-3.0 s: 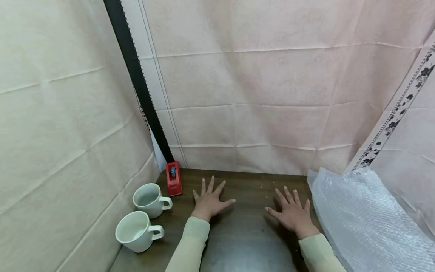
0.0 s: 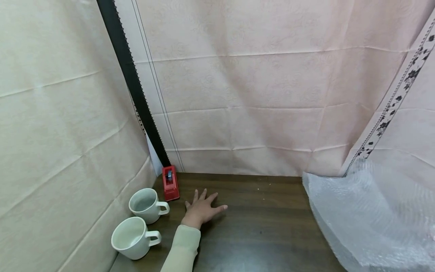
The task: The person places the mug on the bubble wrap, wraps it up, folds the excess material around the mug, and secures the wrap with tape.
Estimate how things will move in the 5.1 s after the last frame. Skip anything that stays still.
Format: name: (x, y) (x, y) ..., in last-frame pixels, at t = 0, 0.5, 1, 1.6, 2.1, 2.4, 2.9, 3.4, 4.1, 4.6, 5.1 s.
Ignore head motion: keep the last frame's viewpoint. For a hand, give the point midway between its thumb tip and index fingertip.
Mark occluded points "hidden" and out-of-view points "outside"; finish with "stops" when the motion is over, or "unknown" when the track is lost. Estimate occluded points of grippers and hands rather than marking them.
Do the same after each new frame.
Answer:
clear bubble wrap sheet: hidden hidden hidden (274, 226) (257, 226) (257, 223) (247, 216) (245, 214) stops
left hand: (220, 200) (220, 198) (219, 196) (216, 203) (215, 217) (212, 219) (206, 216) (205, 211) (205, 209) (205, 212) (191, 208)

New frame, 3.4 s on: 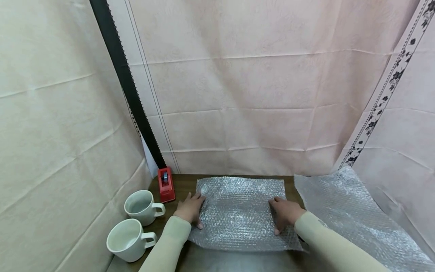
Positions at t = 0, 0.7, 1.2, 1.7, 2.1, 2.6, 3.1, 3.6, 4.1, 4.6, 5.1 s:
white ceramic mug: (128, 240) (128, 240) (128, 240) (128, 240) (128, 240) (137, 249) (137, 247) (147, 240) (183, 212) (223, 197) (238, 193)
left hand: (201, 211) (201, 209) (201, 213) (187, 208) (157, 222) (144, 237) (137, 239) (149, 230) (188, 208) (227, 190) (244, 187)

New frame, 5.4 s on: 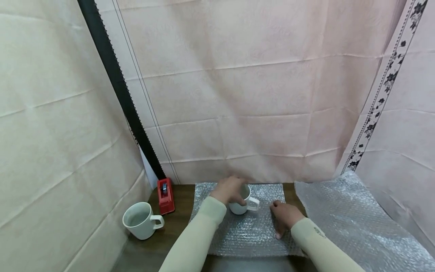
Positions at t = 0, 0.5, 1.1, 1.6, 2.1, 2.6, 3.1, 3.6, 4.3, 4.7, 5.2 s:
left hand: (246, 194) (247, 194) (245, 192) (211, 209) (211, 219) stops
right hand: (273, 222) (273, 221) (274, 221) (273, 221) (273, 221) (275, 202) (274, 188) (275, 193) (248, 183) (245, 190) (247, 190)

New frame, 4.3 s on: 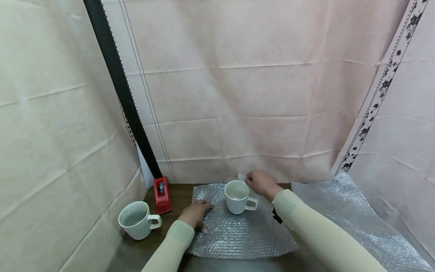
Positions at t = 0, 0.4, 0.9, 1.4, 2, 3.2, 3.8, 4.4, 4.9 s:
clear bubble wrap sheet: (239, 220) (239, 220) (238, 220) (239, 221) (235, 221) (251, 213) (251, 214) (253, 213) (250, 210)
left hand: (209, 219) (208, 219) (209, 218) (208, 218) (189, 230) (231, 180) (232, 184) (209, 184) (206, 188)

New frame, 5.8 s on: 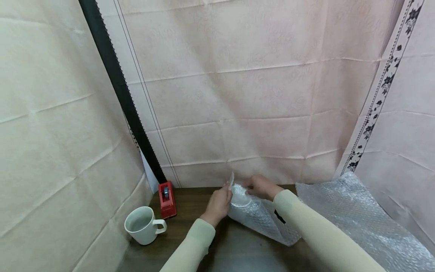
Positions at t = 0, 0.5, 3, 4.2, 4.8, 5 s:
clear bubble wrap sheet: (256, 212) (256, 214) (258, 206) (244, 206) stops
left hand: (229, 187) (234, 192) (232, 198) stops
right hand: (243, 192) (238, 187) (293, 201) (242, 193) (245, 198) (252, 205)

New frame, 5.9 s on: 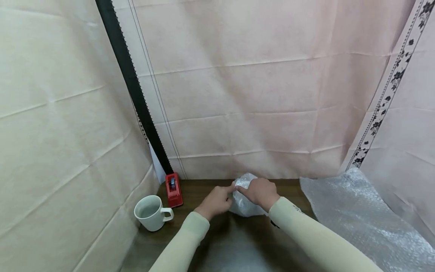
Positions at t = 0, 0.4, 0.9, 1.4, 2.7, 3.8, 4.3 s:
clear bubble wrap sheet: (247, 198) (242, 199) (240, 200) (241, 201) (240, 205) stops
left hand: (234, 191) (233, 192) (234, 193) (237, 191) (177, 188) (174, 190) (179, 193)

